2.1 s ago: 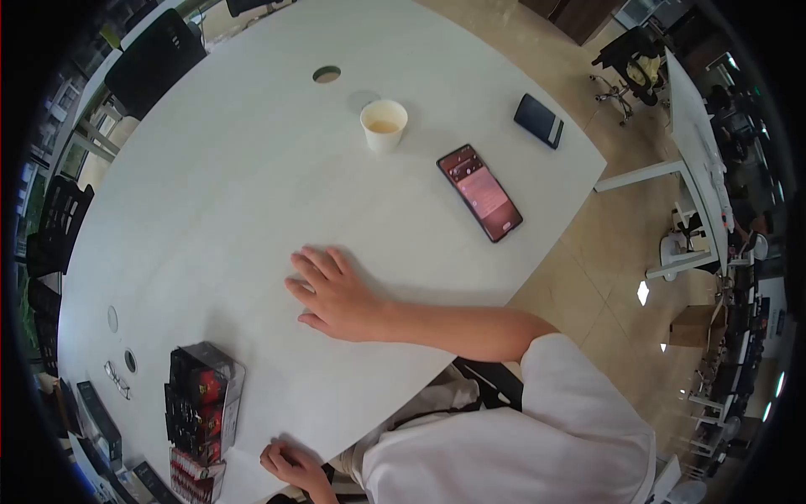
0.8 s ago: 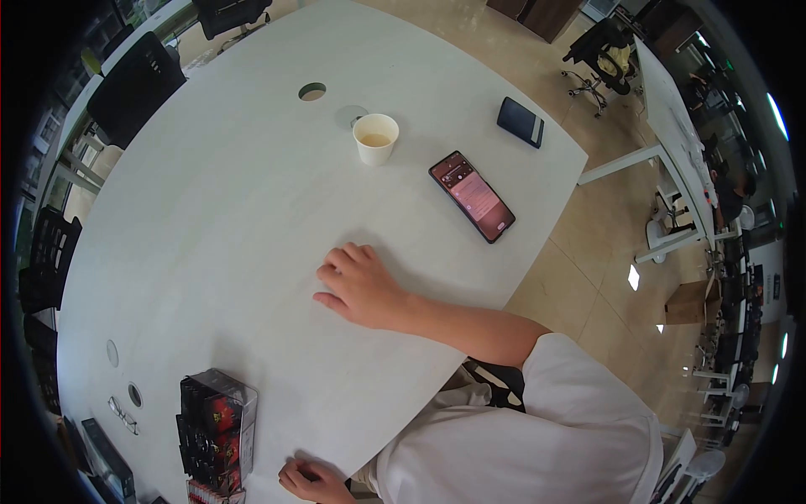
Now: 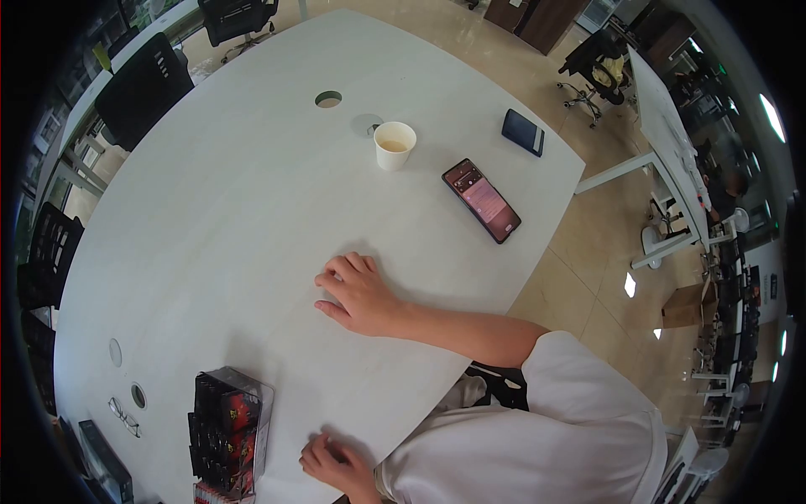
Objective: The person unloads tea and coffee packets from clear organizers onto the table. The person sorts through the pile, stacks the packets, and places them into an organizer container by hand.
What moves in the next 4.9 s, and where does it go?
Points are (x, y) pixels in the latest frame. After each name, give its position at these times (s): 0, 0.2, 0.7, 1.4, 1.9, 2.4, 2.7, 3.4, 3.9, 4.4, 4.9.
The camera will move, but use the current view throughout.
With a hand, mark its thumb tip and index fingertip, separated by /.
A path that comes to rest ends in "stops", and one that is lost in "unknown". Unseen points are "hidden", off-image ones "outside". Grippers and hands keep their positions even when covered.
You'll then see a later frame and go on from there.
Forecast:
clear plastic organizer: (247, 428) (247, 428) (247, 428) (247, 428) (247, 428) (239, 429) (242, 428) (314, 363) (304, 338) (265, 371) (283, 305)
bunch of black and red coffee packets: (225, 432) (225, 432) (225, 432) (225, 432) (225, 432) (225, 433) (226, 432) (283, 368) (281, 357) (257, 389) (264, 377)
left hand: (337, 447)/(325, 439) (365, 428)/(354, 413) (377, 423)/(362, 408) (372, 437)/(366, 436) (296, 497)/outside (265, 468)/(197, 471) (272, 468)/(201, 467) (312, 428)/(257, 431) (232, 438)/(235, 395) (233, 406)/(247, 370) (246, 394)/(243, 379)
right hand: (322, 306)/(323, 289) (322, 305)/(323, 285) (326, 308)/(325, 286) (330, 308)/(320, 283) (334, 333)/(320, 327) (283, 400)/(259, 382) (284, 396)/(267, 371) (323, 419)/(307, 395) (336, 399)/(312, 368) (306, 415)/(291, 358) (324, 371)/(317, 297)

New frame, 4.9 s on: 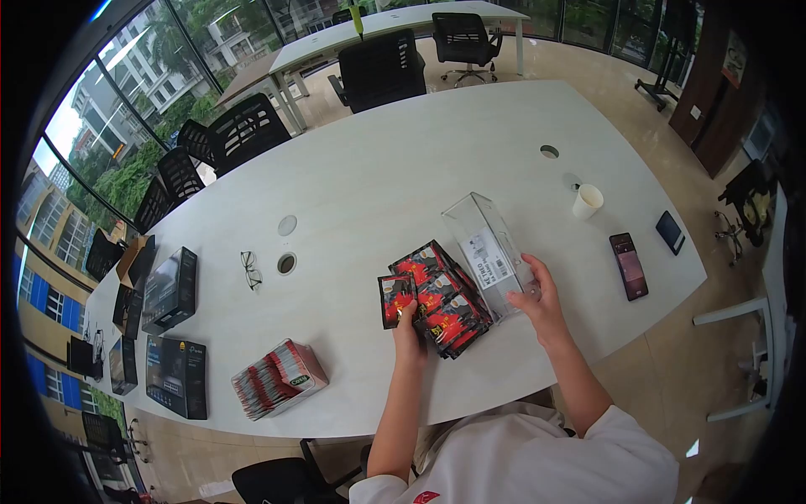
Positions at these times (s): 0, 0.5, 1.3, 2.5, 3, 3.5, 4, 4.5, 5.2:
clear plastic organizer: (490, 256) (531, 243) (545, 251) (534, 256) (527, 209) stops
clear plastic organizer: (281, 381) (281, 381) (281, 381) (281, 381) (281, 381) (281, 381) (281, 381) (281, 381) (284, 360)
bunch of black and red coffee packets: (437, 299) (435, 305) (430, 304) (430, 304) (430, 304) (410, 310) (389, 306) (372, 319) (395, 309)
bunch of orange Cozy tea packets: (277, 378) (277, 378) (277, 378) (277, 378) (277, 378) (277, 378) (277, 378) (277, 378) (281, 359)
left hand: (415, 302)/(416, 294) (408, 301)/(370, 288) (377, 306)/(368, 290) (383, 308)/(360, 293) (384, 305)/(354, 292) (381, 327)/(348, 312) (394, 354)/(367, 335) (356, 395)/(321, 389) (296, 389)/(278, 371)
right hand: (509, 296)/(523, 256) (576, 282)/(544, 260) (528, 279)/(523, 263) (539, 290)/(530, 299) (514, 273)/(511, 261) (468, 335)/(472, 297) (428, 341)/(427, 308) (403, 294)/(392, 266) (436, 246)/(428, 248)

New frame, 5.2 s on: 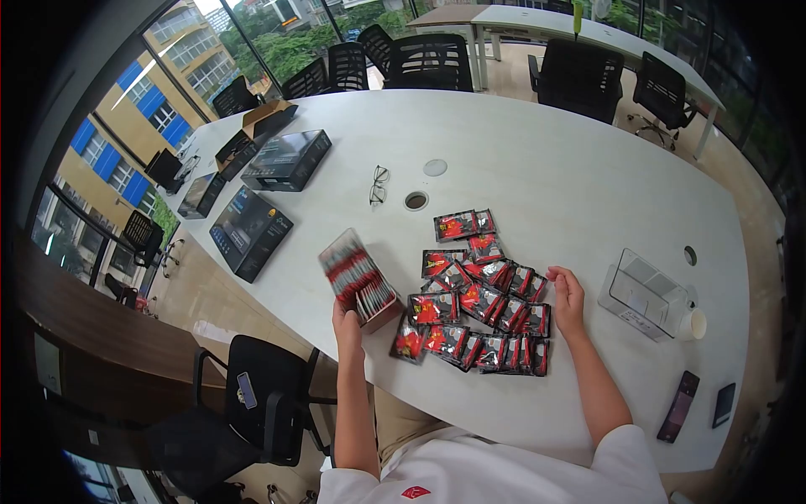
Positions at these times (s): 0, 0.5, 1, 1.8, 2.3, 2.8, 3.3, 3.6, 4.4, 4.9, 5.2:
clear plastic organizer: (360, 282) (404, 275) (420, 265) (386, 228) (316, 235) (489, 284) (609, 363) (630, 364) (627, 350) stops
bunch of orange Cozy tea packets: (358, 278) (407, 273) (428, 268) (436, 270) stops
left hand: (354, 313)/(348, 287) (375, 291)/(371, 263) (413, 299)/(396, 254) (363, 276)/(359, 240) (309, 288)/(290, 275) (476, 350)/(428, 315) (556, 437)/(562, 401) (553, 440)/(570, 429) (533, 444)/(550, 438) (536, 435)/(551, 429) (537, 433)/(552, 427)
right hand: (558, 276)/(550, 272) (557, 274)/(548, 271) (555, 275)/(548, 271) (554, 276)/(547, 271) (553, 276)/(547, 271) (520, 380)/(519, 366) (571, 396)/(579, 379) (604, 394)/(600, 380) (610, 376)/(611, 360) (666, 406)/(697, 397) (668, 405)/(698, 393)

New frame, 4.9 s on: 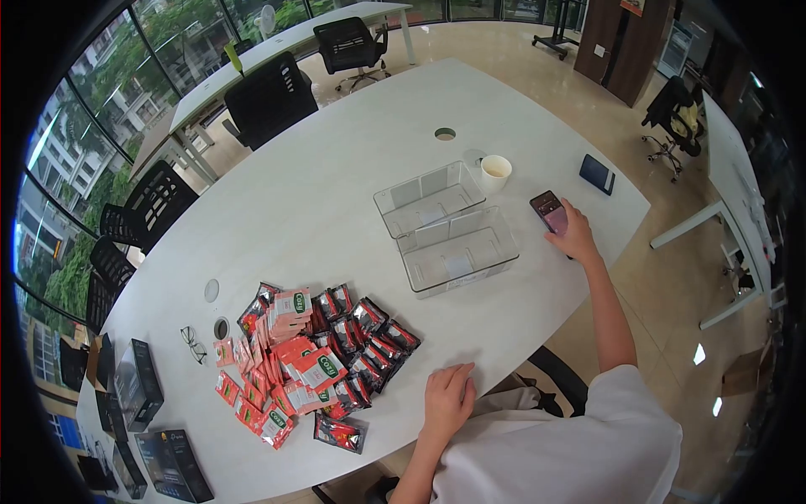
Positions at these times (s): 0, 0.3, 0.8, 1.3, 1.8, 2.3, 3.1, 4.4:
black smartphone: (557, 222) (555, 221) (568, 210) stops
left hand: (468, 380)/(471, 365) (468, 378)/(471, 362) (468, 376)/(470, 361) (467, 378)/(469, 363) (467, 391)/(469, 375) (442, 410)/(445, 399) (423, 406)/(425, 397) (425, 421)/(417, 427)
right hand: (547, 236)/(563, 200) (548, 233)/(560, 198) (564, 222)/(567, 184) (571, 216)/(572, 178) (569, 219)/(576, 180) (415, 319)/(408, 329) (398, 370)/(386, 371) (403, 326)/(391, 314)

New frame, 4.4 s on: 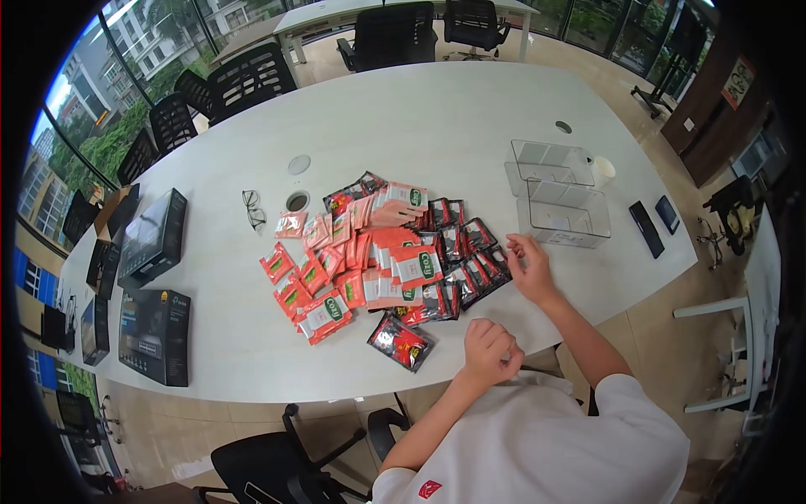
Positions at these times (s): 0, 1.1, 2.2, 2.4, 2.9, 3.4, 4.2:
left hand: (512, 346)/(508, 347) (504, 330)/(508, 328) (500, 320)/(506, 318) (501, 321)/(507, 319) (507, 322)/(512, 315) (514, 331)/(518, 327) (361, 378)/(321, 382)
right hand: (512, 253)/(509, 236) (642, 245)/(661, 221) (643, 241)/(654, 226) (643, 240)/(659, 220) (642, 240)/(654, 208) (645, 234)/(657, 206) (480, 286)/(480, 244)

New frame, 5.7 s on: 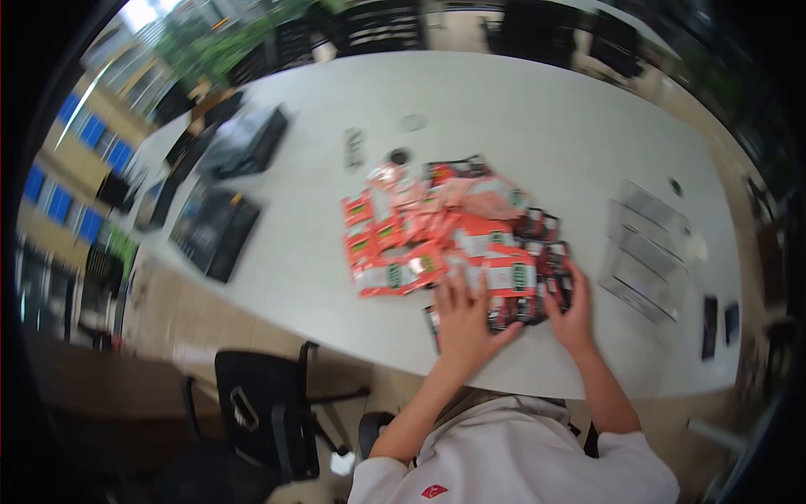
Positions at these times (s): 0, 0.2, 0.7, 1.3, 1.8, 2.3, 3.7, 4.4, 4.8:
bunch of black and red coffee packets: (529, 272) (535, 274) (539, 272) (523, 266) (524, 277) (517, 261) (511, 277) (542, 270) (535, 271)
bunch of orange Cozy tea packets: (436, 233) (435, 231) (439, 232) (437, 231) (436, 217) (426, 218) (489, 215) (511, 217) (513, 209)
left hand: (518, 324)/(483, 270) (517, 328)/(477, 271) (502, 328)/(479, 274) (491, 320)/(501, 276) (502, 273)/(506, 244) (494, 283)/(488, 260) (489, 211)/(473, 180) (497, 203)/(499, 197) (483, 201)/(485, 200)
right hand: (549, 295)/(571, 261) (555, 291)/(571, 262) (550, 294)/(566, 265) (543, 290)/(556, 262) (557, 257)/(563, 239) (558, 268)/(566, 246) (521, 321)/(531, 276) (594, 273)/(607, 250) (598, 278)/(606, 265)

